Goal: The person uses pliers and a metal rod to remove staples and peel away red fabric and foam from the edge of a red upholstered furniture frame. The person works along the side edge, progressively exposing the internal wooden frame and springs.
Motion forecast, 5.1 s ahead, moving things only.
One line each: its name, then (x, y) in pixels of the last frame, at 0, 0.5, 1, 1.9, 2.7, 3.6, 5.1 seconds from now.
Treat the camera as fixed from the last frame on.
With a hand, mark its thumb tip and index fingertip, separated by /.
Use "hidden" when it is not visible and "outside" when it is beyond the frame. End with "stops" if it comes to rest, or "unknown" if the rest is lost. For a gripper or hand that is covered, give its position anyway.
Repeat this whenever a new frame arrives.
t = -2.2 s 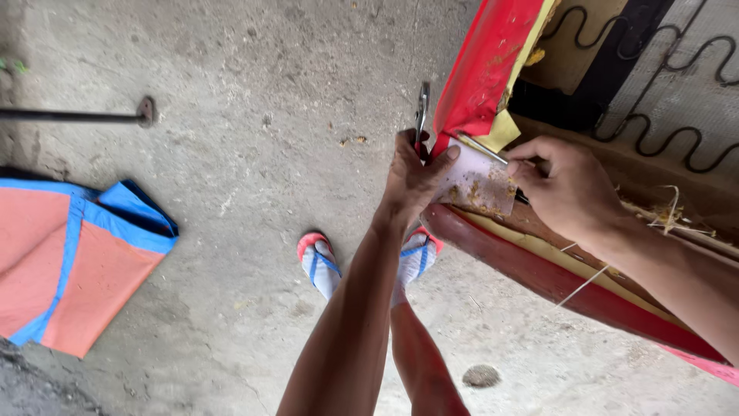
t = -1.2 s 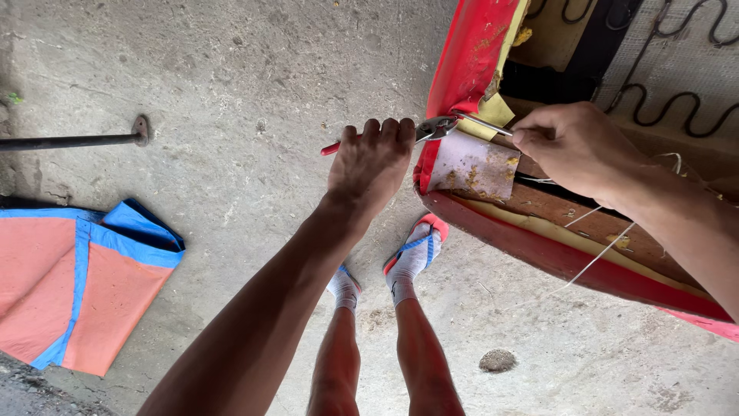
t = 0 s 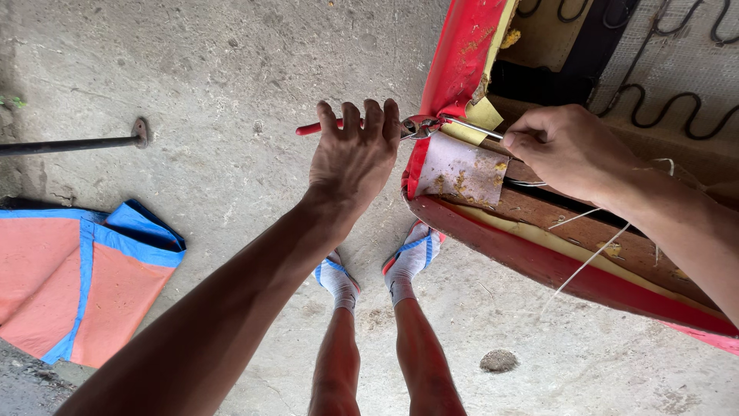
red-handled pliers: (395, 128) (401, 138) (404, 143) (347, 154) (417, 129) (317, 224) (236, 315)
metal flathead screwdriver: (497, 136) (496, 137) (501, 141) (512, 169) (483, 157) (491, 181) (246, 356)
left hand: (379, 134)/(386, 101) (382, 151)/(381, 132) (388, 148)/(390, 140) (361, 164)/(366, 161) (463, 146)/(424, 141) (333, 222)/(327, 231) (232, 306)/(254, 312)
right hand: (506, 145)/(511, 150) (508, 147)/(510, 153) (511, 152)/(513, 154) (525, 181)/(527, 171) (492, 203)/(489, 160) (491, 212)/(495, 181) (256, 377)/(250, 367)

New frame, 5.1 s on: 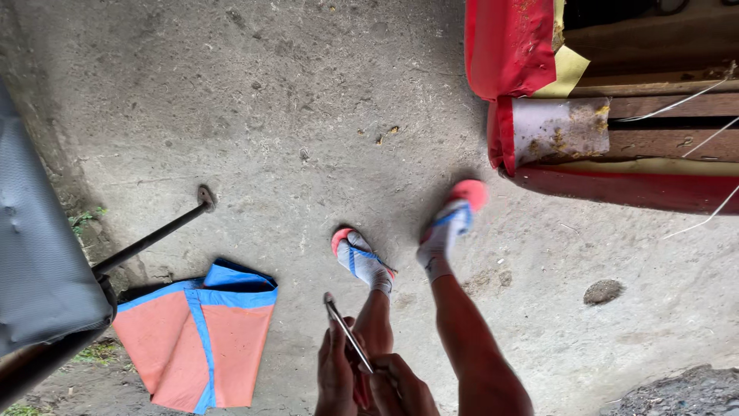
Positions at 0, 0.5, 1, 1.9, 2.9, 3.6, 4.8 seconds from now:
red-handled pliers: (338, 327) (364, 325) (340, 366) (360, 361) (370, 376) (426, 319) (493, 243)
metal flathead screwdriver: (365, 361) (364, 358) (318, 399) (340, 402) (336, 406) hidden (471, 274)
pink flip-flop with blue straps: (359, 254) (359, 254) (359, 254) (392, 218) (361, 201) (401, 206) (401, 206)
left hand: (333, 321)/(352, 320) (376, 321)/(389, 335) (316, 374)/(340, 348) (344, 371)/(373, 341) (363, 366)/(382, 342) (438, 321)/(439, 320) (451, 240)/(457, 226)
right hand: (381, 376)/(371, 369) (403, 395)/(389, 363) (473, 257)/(468, 253) (397, 222)/(402, 215) (401, 208)/(377, 202) (465, 352)/(429, 307) (483, 256)/(470, 256)

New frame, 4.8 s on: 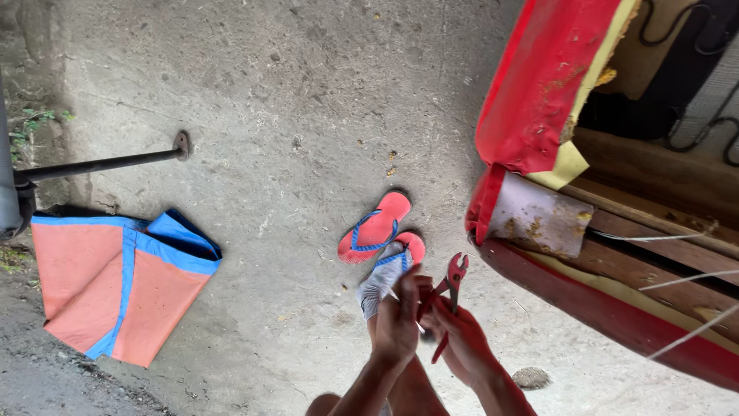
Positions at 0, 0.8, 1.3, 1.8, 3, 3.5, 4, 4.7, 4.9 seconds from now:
red-handled pliers: (448, 295) (489, 278) (408, 280) (426, 276) (451, 286) (451, 292) (451, 309) (428, 316) (408, 304)
metal flathead screwdriver: (416, 318) (353, 274) (338, 243) (341, 224) (349, 223) (334, 294) (320, 253) (254, 251) (285, 240)
pink flip-flop with blue straps: (374, 228) (379, 239) (372, 243) (378, 231) (381, 237) (348, 270) (304, 243) (288, 191) (288, 191)
left hand: (409, 278)/(420, 266) (390, 254)/(384, 249) (352, 257)/(371, 252) (353, 238)/(379, 229) (354, 241)/(382, 240) (326, 250)/(343, 252) (283, 242)/(302, 239) (257, 242)/(273, 247) (285, 245)/(291, 254)
right hand: (434, 304)/(422, 300) (481, 299)/(480, 282) (423, 321)/(412, 269) (427, 309)/(428, 252) (449, 321)/(439, 255) (451, 324)/(442, 275) (456, 342)/(441, 285) (436, 359)/(415, 299) (414, 343)/(400, 288)

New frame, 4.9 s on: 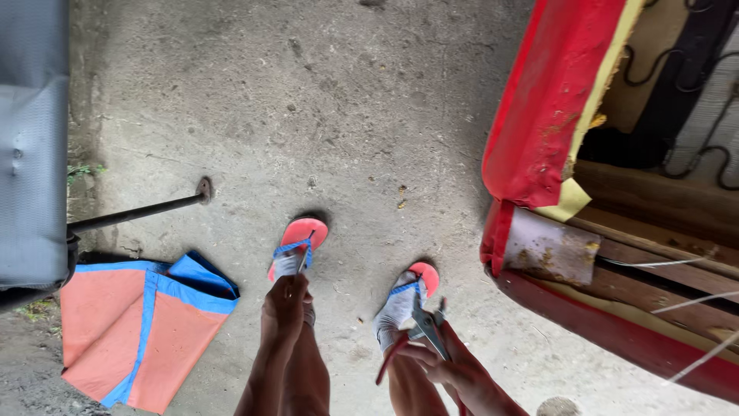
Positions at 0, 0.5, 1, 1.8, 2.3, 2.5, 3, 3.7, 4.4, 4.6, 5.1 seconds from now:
red-handled pliers: (425, 335) (330, 319) (268, 307) (320, 307) (324, 274) (315, 238) (403, 266) (416, 206) (425, 203) (433, 204) (422, 199)
metal flathead screwdriver: (299, 275) (319, 305) (263, 284) (272, 288) (309, 294) (325, 297) (393, 295) (489, 333) (461, 340) (450, 336) (451, 337)
left hand: (299, 280)/(305, 289) (336, 315)/(345, 320) (268, 287)/(275, 287) (283, 299)/(280, 306) (322, 274)/(335, 283) (332, 250)/(347, 258) (413, 290)/(428, 291) (392, 231)/(404, 185) (426, 227)/(399, 203) (417, 223)/(408, 205) (406, 202)/(402, 196)
right hand: (434, 375)/(415, 318) (297, 347)/(324, 294) (269, 316)/(290, 281) (332, 334)/(328, 330) (320, 320)/(323, 303) (357, 320)/(356, 305) (407, 342)/(377, 349) (492, 354)/(470, 356) (467, 361)/(447, 362) (453, 356)/(434, 360) (453, 353)/(433, 357)

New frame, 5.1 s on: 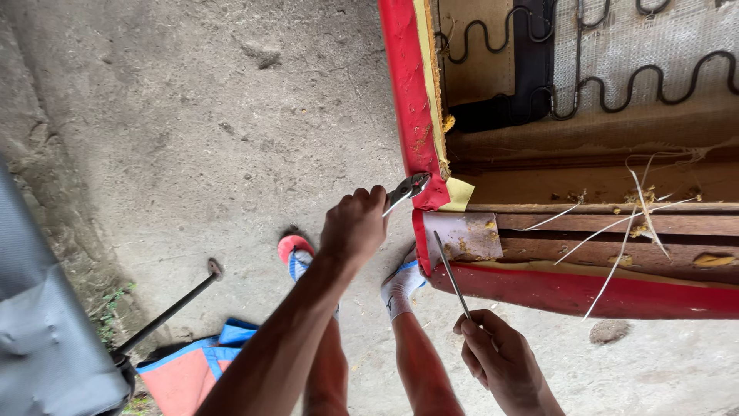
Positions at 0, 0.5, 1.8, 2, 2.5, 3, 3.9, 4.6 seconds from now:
red-handled pliers: (395, 199) (396, 217) (367, 236) (363, 233) (356, 244) (396, 194) (402, 169) (400, 183)
metal flathead screwdriver: (465, 310) (491, 239) (483, 219) (496, 215) (481, 218) (518, 226) (502, 295) (484, 306)
left hand: (382, 207)/(376, 203) (401, 221)/(398, 212) (375, 238)/(389, 228) (370, 241)/(383, 231) (363, 253)/(371, 239) (390, 216)/(388, 209) (372, 177)/(367, 182) (402, 192)/(380, 191)
right hand: (470, 324)/(457, 333) (500, 275)/(498, 253) (494, 251)/(488, 224) (506, 242)/(498, 219) (491, 229)/(477, 209) (536, 223)/(496, 206) (518, 308)/(496, 286) (497, 324)/(484, 299)

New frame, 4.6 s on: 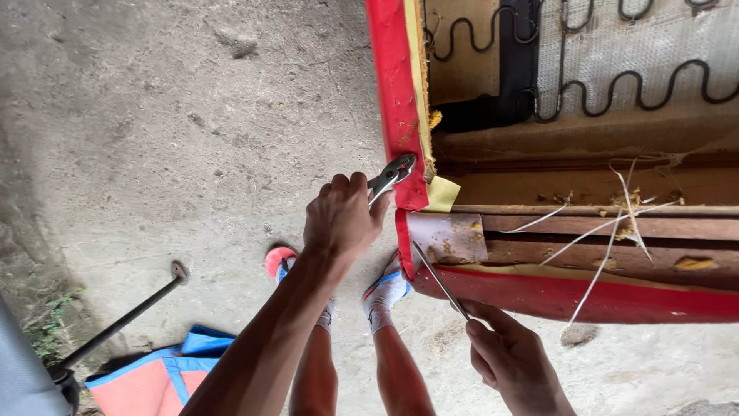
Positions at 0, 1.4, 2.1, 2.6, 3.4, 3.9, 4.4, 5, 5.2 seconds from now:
red-handled pliers: (380, 185) (282, 257) (267, 276) (306, 279) (380, 143) (370, 146) (373, 150) (399, 165) (390, 178)
metal flathead screwdriver: (462, 311) (481, 189) (484, 188) (455, 192) (488, 275) (484, 291) (476, 298) (501, 253) (493, 183)
left hand: (382, 194)/(359, 193) (285, 254)/(294, 247) (274, 275)/(282, 271) (313, 271)/(326, 270) (359, 171)/(357, 150) (350, 157)/(347, 149) (375, 157)/(359, 162) (406, 172)/(400, 174) (397, 180)/(391, 179)
right hand: (475, 329)/(462, 304) (497, 220)/(492, 197) (494, 213)/(488, 192) (471, 197)/(452, 186) (502, 297)/(493, 267) (493, 310)/(487, 278) (484, 318)/(478, 284) (510, 278)/(510, 246) (501, 200)/(497, 177)

